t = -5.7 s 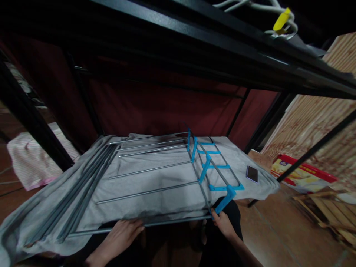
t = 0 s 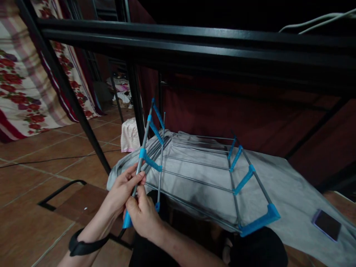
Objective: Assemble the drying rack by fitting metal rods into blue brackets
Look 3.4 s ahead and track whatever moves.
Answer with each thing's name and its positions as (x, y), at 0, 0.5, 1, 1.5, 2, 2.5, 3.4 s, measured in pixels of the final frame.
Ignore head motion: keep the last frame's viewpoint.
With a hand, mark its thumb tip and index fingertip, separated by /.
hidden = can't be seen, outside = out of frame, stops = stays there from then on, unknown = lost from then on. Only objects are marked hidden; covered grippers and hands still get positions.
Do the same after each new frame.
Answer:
rack side frame with blue brackets: (152, 156) (152, 153) (152, 151) (152, 149) (154, 149) (156, 147) (154, 140)
right hand: (127, 198)/(127, 189) (170, 183)/(166, 182) (164, 186)/(161, 188) (159, 193)/(157, 194) stops

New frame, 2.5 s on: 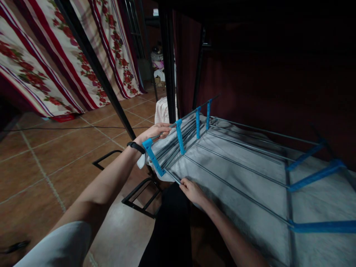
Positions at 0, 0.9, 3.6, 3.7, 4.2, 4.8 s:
rack side frame with blue brackets: (186, 133) (185, 124) (191, 133) (191, 133) (188, 132) (192, 132)
left hand: (173, 131)/(176, 130) (173, 126)/(174, 126) (171, 146)/(166, 152) (170, 148)/(167, 150) (172, 161)/(175, 164) (175, 165)/(178, 166)

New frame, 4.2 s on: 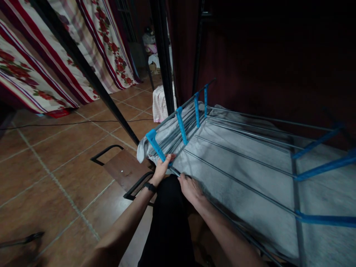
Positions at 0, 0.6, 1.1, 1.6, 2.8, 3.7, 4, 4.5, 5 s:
left hand: (171, 155)/(175, 157) (175, 158)/(178, 159) (175, 158)/(177, 165) (165, 162)/(169, 151) unknown
right hand: (180, 179)/(181, 179) (181, 179)/(181, 180) (180, 178)/(180, 181) (203, 165)/(201, 162) (204, 157)/(199, 157) stops

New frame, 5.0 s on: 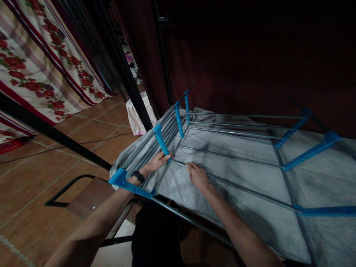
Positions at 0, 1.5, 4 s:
left hand: (171, 156)/(172, 157) (173, 156)/(175, 158) (180, 112)/(179, 113)
right hand: (190, 169)/(186, 166) (189, 169)/(186, 169) (210, 131)/(212, 130)

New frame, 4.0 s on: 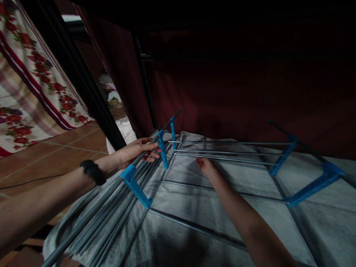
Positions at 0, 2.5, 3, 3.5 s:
rack side frame with blue brackets: (152, 167) (144, 170) (141, 166) (136, 165)
left hand: (158, 144)/(158, 144) (154, 129)/(152, 128) unknown
right hand: (199, 158)/(201, 157) (193, 155)/(191, 155) stops

